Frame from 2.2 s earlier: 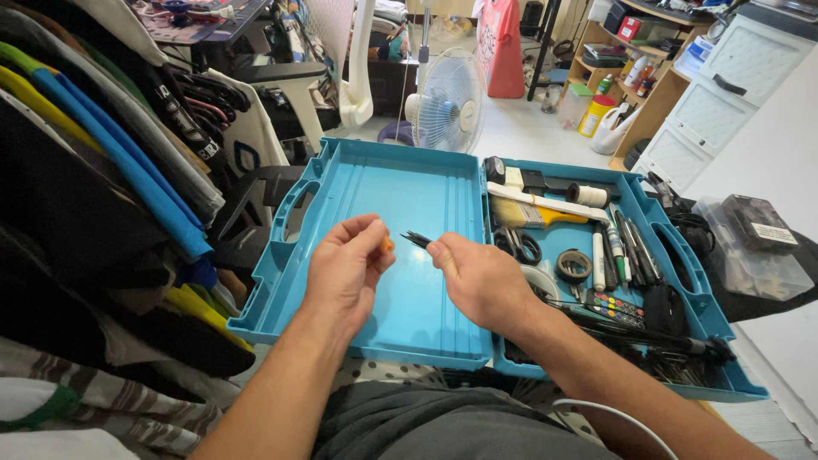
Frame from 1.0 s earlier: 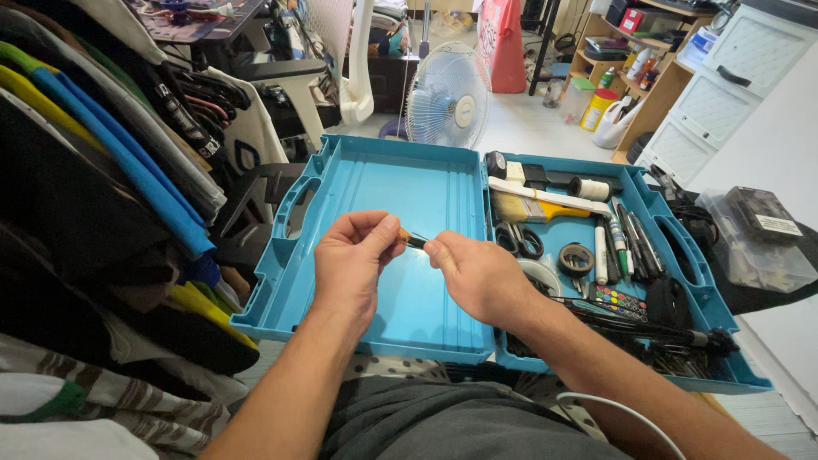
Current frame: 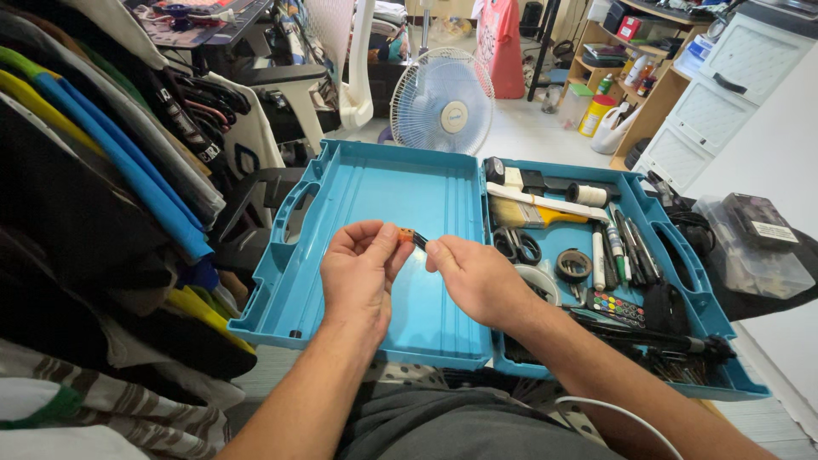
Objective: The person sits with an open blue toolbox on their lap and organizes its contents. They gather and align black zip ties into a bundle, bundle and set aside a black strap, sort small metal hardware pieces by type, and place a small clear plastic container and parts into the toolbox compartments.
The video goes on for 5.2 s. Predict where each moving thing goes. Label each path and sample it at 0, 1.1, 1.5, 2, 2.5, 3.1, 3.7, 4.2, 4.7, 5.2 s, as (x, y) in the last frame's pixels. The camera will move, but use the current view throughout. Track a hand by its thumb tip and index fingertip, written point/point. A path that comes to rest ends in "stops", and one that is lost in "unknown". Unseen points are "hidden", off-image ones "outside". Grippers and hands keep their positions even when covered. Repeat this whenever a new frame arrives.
bundle of long black zip ties: (575, 318) (579, 315) (584, 315) (583, 315) (584, 313) (586, 315) (585, 313) (587, 314) (584, 313) (501, 256)
orange rubber band: (405, 235) (413, 242) (417, 237) (416, 233) (417, 232) (413, 239) (424, 238) (432, 237) (406, 218) (382, 199)
left hand: (389, 226)/(379, 225) (399, 229)/(392, 223) (403, 221)/(395, 217) (407, 214)/(401, 215) (409, 213)/(404, 214) (410, 219)/(406, 215) (415, 220)/(410, 218) (423, 228)/(402, 205) (436, 232)/(439, 228) (361, 180)/(375, 186)
right hand: (434, 247)/(432, 266) (434, 253)/(437, 271) (428, 256)/(436, 265) (428, 249)/(437, 259) (430, 252)/(442, 264) (426, 261)/(443, 272) (429, 254)/(441, 269) (428, 247)/(435, 245) (442, 273)/(444, 212) (444, 254)/(457, 251)

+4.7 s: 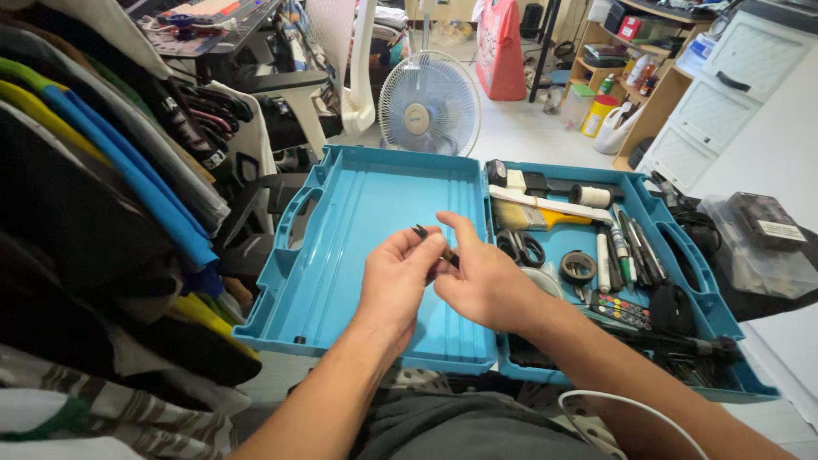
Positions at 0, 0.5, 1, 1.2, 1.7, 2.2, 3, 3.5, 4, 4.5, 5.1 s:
bundle of long black zip ties: (585, 317) (501, 263) (506, 262) (494, 268) (493, 262) (475, 234) (482, 220) (425, 232) (420, 239) (426, 233) (417, 242)
orange rubber band: (408, 223) (383, 206) (377, 216) (361, 232) (397, 246) (362, 240) hidden hidden hidden hidden (397, 320)
left hand: (438, 237)/(441, 233) (363, 186)/(377, 192) (357, 197)/(371, 201) (339, 214)/(354, 217) (376, 236)/(383, 238) (345, 237)/(354, 240) (443, 247)/(441, 247) (417, 175)/(433, 199) (395, 181)/(419, 226) (425, 179)/(436, 227) (430, 237)/(432, 242)
right hand: (443, 278)/(446, 218) (446, 259)/(458, 255) (441, 255)/(452, 248) (453, 275)/(472, 274) (443, 279)/(445, 246) (483, 247)/(521, 182) (486, 256)/(472, 265) (470, 279)/(454, 307) (455, 271)/(451, 303) (454, 275)/(441, 305) (440, 289)/(433, 314)

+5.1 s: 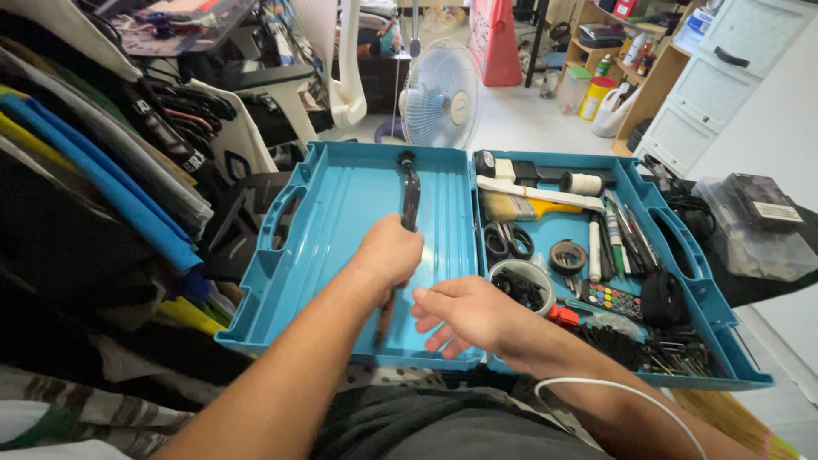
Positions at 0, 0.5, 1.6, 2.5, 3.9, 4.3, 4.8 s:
bundle of long black zip ties: (404, 240) (386, 253) (387, 245) stops
orange rubber band: (383, 322) hidden (311, 304) stops
small clear plastic box with hinged lid: (763, 202) (763, 202) (763, 202) (776, 199) (395, 270) (401, 270) (391, 279)
left hand: (412, 237)/(415, 242) (372, 266)/(375, 255) (560, 264)/(571, 240) (594, 269)/(603, 252) (388, 256)/(410, 267) (386, 256)/(403, 268) (379, 250)/(381, 281)
right hand: (420, 291)/(416, 317) (416, 286)/(410, 246) (645, 220)/(667, 199) (763, 221)/outside (403, 303)/(416, 286) (397, 307)/(427, 276) (418, 296)/(418, 284)

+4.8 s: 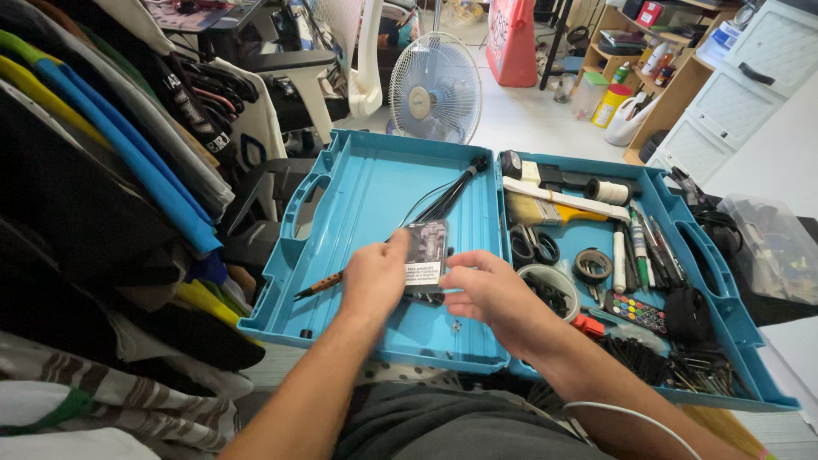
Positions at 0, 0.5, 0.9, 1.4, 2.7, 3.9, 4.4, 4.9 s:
bundle of long black zip ties: (401, 231) (401, 231) (401, 231) (401, 231) (401, 231) (361, 217) (349, 209) (347, 216)
small clear plastic box with hinged lid: (426, 256) (432, 262) (441, 274) (441, 262) (413, 228) (422, 221) (418, 211) (420, 208)
left hand: (404, 229)/(402, 262) (403, 258)/(399, 226) (406, 280)/(418, 240) (407, 263)/(423, 232) (381, 231)/(380, 225) (344, 241)/(345, 235) (340, 227)/(337, 222) (398, 227)/(398, 223)
right hand: (445, 277)/(442, 266) (454, 295)/(469, 253) (449, 302)/(458, 256) (456, 273)/(456, 242) (436, 221)/(460, 221) (426, 236)/(441, 227) (412, 225)/(414, 225) (429, 231)/(422, 225)

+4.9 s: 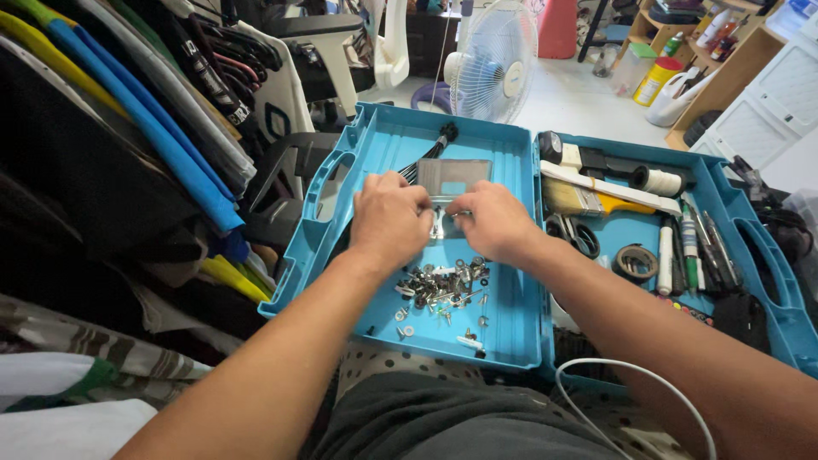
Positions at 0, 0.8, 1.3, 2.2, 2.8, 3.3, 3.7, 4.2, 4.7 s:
small clear plastic box with hinged lid: (451, 195) (446, 193) (434, 194) (441, 196) (457, 216) stops
left hand: (426, 214)/(425, 210) (424, 218)/(414, 216) (424, 278)/(408, 261) (433, 244)/(441, 236) (423, 251)/(422, 244) (424, 281)/(431, 272) (427, 239)/(434, 221) (460, 281)/(454, 266) (445, 234)/(440, 220)
right hand: (458, 220)/(450, 213) (433, 211)/(458, 202) (437, 206)/(444, 200) (483, 233)/(468, 217) (483, 272)/(479, 263) (476, 302)/(476, 298) (485, 288)/(487, 287) (499, 269)/(500, 267) (487, 294)/(482, 286)

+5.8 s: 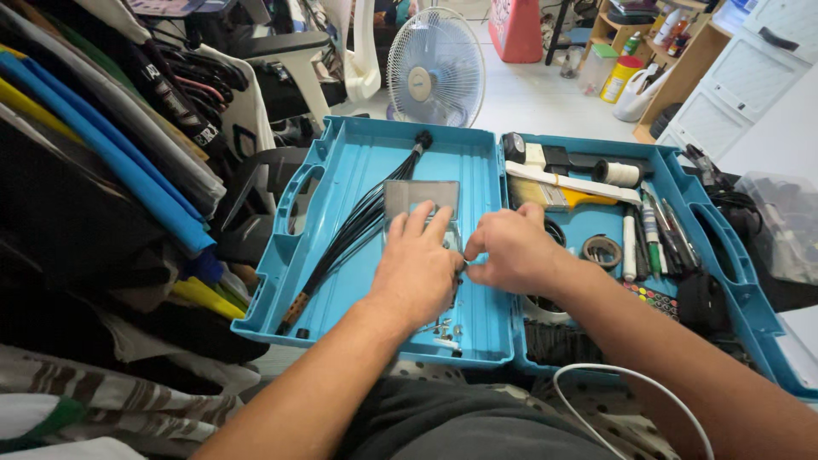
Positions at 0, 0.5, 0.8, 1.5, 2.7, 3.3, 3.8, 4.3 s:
left hand: (448, 281)/(457, 267) (430, 237)/(425, 226) (446, 266)/(447, 254) (424, 257)/(420, 246) (445, 285)/(442, 274) (425, 233)/(418, 226) (420, 233)/(416, 225) (419, 285)/(414, 277)
right hand: (477, 277)/(474, 268) (468, 273)/(471, 263) (460, 245)/(464, 236) (467, 263)/(462, 259) (468, 286)/(471, 283) (455, 235)/(460, 234) (449, 234)/(455, 232) (436, 309)/(439, 297)

